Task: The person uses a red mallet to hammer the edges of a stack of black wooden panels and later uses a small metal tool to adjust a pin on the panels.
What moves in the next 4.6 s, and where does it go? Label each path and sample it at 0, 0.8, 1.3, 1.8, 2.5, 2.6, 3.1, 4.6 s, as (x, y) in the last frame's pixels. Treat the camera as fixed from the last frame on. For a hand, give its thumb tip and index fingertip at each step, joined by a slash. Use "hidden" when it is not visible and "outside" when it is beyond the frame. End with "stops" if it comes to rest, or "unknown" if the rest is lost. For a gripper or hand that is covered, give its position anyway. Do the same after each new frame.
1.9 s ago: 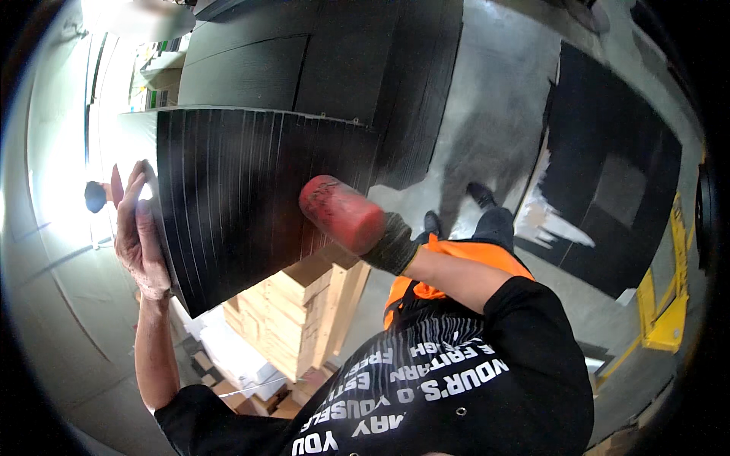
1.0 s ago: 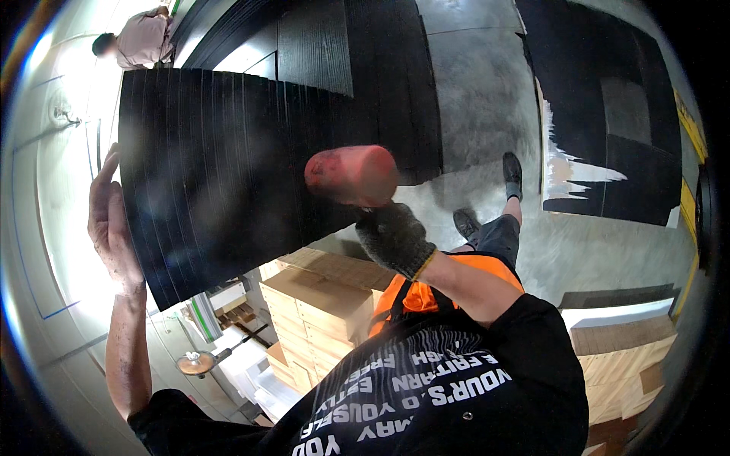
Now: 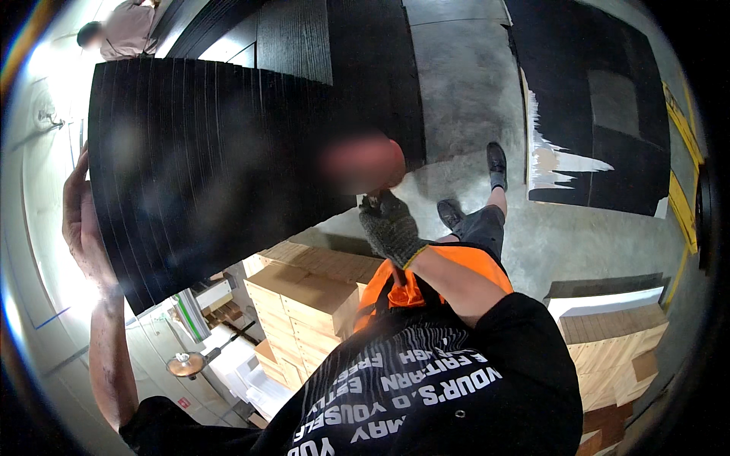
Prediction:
red mallet: (363, 165) (387, 153) (368, 156) (390, 151) (388, 144) (394, 143) (399, 145) (316, 71)
left hand: (89, 183)/(92, 150) (84, 196)/(86, 164) (84, 204)/(86, 167) (87, 201)/(88, 169) (109, 219)/(96, 176) (108, 219)/(94, 177) (81, 218)/(85, 189) (317, 214)/(304, 240)
right hand: (375, 201)/(372, 197) (377, 204)/(377, 199) (377, 206)/(377, 202) (372, 201)/(371, 196) (376, 191)/(377, 186) (374, 192)/(375, 187) (369, 176)/(373, 176) (353, 73)/(358, 72)

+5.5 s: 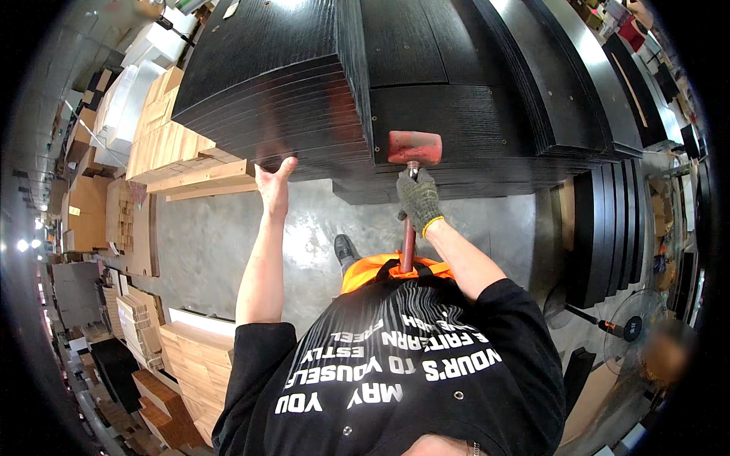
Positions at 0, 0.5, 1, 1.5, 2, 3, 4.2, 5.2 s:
red mallet: (414, 148) (410, 154) (412, 139) (408, 137) (420, 132) (400, 167) (410, 165) (403, 179)
right hand: (399, 178)/(402, 183) (395, 183)/(398, 189) (396, 177)/(401, 177) (394, 181)/(403, 174) (400, 169)/(406, 167) (388, 196)/(392, 198) (394, 201)/(396, 198) (399, 203)/(398, 208)

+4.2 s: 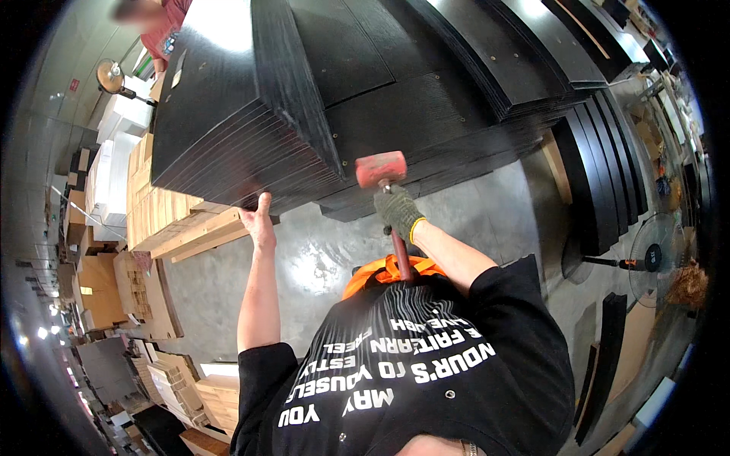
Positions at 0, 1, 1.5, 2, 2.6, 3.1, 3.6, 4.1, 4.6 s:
red mallet: (381, 170) (376, 184) (366, 123) (360, 125) (361, 117) (362, 125) (363, 121) (352, 121) (355, 127)
left hand: (264, 195)/(247, 187) (271, 194)/(247, 185) (236, 181)/(222, 171) (237, 181)/(225, 171) (237, 181)/(225, 174) (233, 183)/(222, 172) (231, 185)/(222, 174) (227, 179)/(212, 169) (227, 179)/(211, 170)
right hand: (375, 207)/(378, 204) (379, 207)/(381, 212) (364, 168)/(364, 161) (364, 169)/(363, 160) (358, 171)/(358, 156) (355, 174)/(356, 166) (356, 170)/(354, 160) (357, 168)/(353, 154) (357, 175)/(356, 163)

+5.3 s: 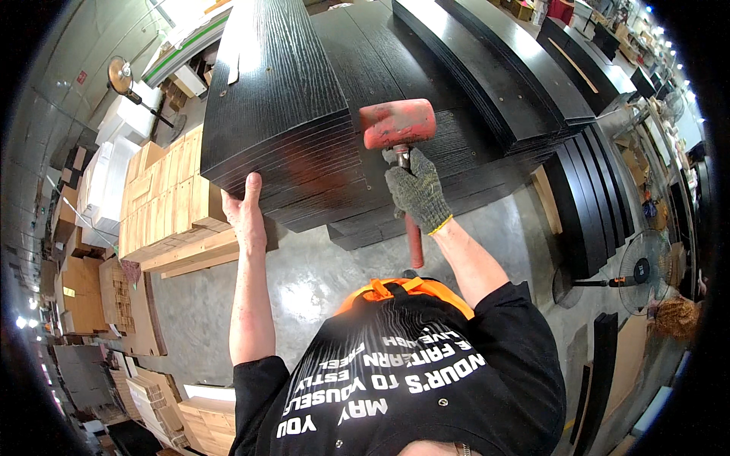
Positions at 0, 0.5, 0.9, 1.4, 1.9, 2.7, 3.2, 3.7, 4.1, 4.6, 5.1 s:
red mallet: (399, 124) (401, 123) (394, 114) (394, 105) (409, 112) (342, 215) (344, 233) (349, 240) (345, 227) (349, 231) (359, 245)
right hand: (391, 177)/(393, 167) (391, 176)/(392, 167) (392, 164)/(391, 153) (392, 160)/(390, 144) (398, 166)/(405, 155) (336, 227)/(344, 198) (347, 224)/(349, 209) (347, 230)/(350, 217) (350, 234)/(355, 223) (359, 234)/(361, 224) (370, 233)/(373, 230)

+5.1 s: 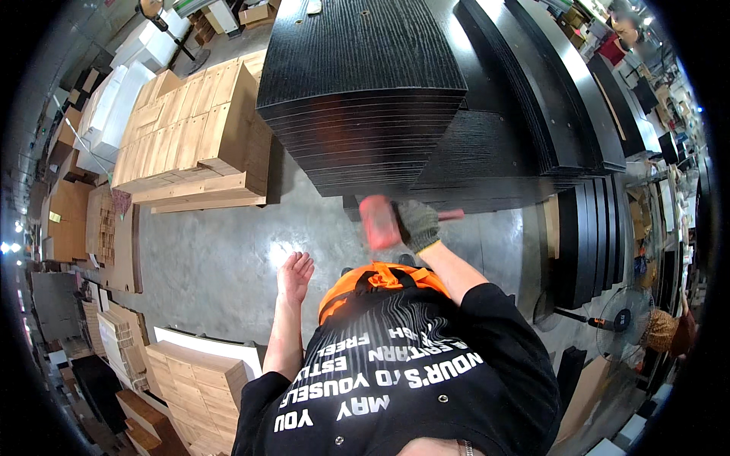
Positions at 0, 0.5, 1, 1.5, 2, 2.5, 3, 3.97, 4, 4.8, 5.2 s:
red mallet: (380, 222) (397, 224) (426, 214) (471, 196) (427, 178) (440, 179) (440, 169) (420, 187) (420, 187) (434, 167) (448, 154)
left hand: (293, 254)/(301, 252) (295, 243)/(304, 241) (310, 188)/(297, 173) (317, 168)/(310, 172) (302, 174)/(298, 178) (316, 175)/(311, 174) (313, 171)/(309, 175) (307, 172)/(303, 180) (308, 173)/(304, 181) (315, 174)/(311, 174) (310, 173)/(306, 169)
right hand: (395, 213)/(398, 210) (414, 214)/(416, 211) (429, 239)/(430, 237) (453, 214)/(451, 223) (415, 206)/(416, 207) (436, 210)/(442, 206) (431, 199)/(439, 193) (417, 215)/(425, 206) (418, 215)/(426, 207) (431, 200)/(443, 189) (438, 191)/(451, 178)

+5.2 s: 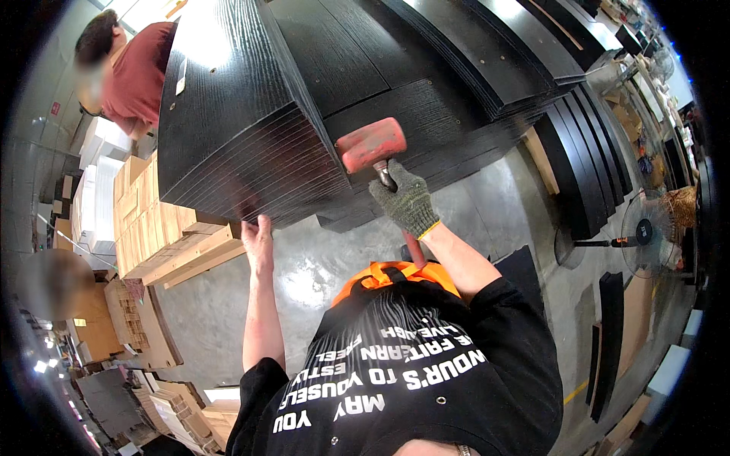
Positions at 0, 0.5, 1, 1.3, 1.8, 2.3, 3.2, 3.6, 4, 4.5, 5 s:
red mallet: (372, 146) (371, 137) (370, 131) (375, 125) (368, 102) (370, 98) (356, 79) (353, 80) (411, 108) (320, 173) (313, 194)
left hand: (260, 213)/(258, 210) (238, 200)/(234, 191) (239, 198)/(231, 190) (236, 199)/(232, 194) (201, 193)/(202, 180) (187, 200)/(198, 182) (166, 194)/(178, 168) (164, 192)/(182, 168) (140, 202)/(143, 163) (157, 176)/(184, 150) (153, 184)/(179, 152)
right hand: (375, 186)/(385, 168) (374, 179)/(385, 164) (372, 175)/(386, 161) (371, 174)/(384, 162) (365, 159)/(377, 142) (363, 159)/(376, 143) (357, 137)/(370, 125) (357, 137)/(368, 117) (375, 149)/(382, 149) (315, 194)/(306, 166) (317, 196)/(306, 179)

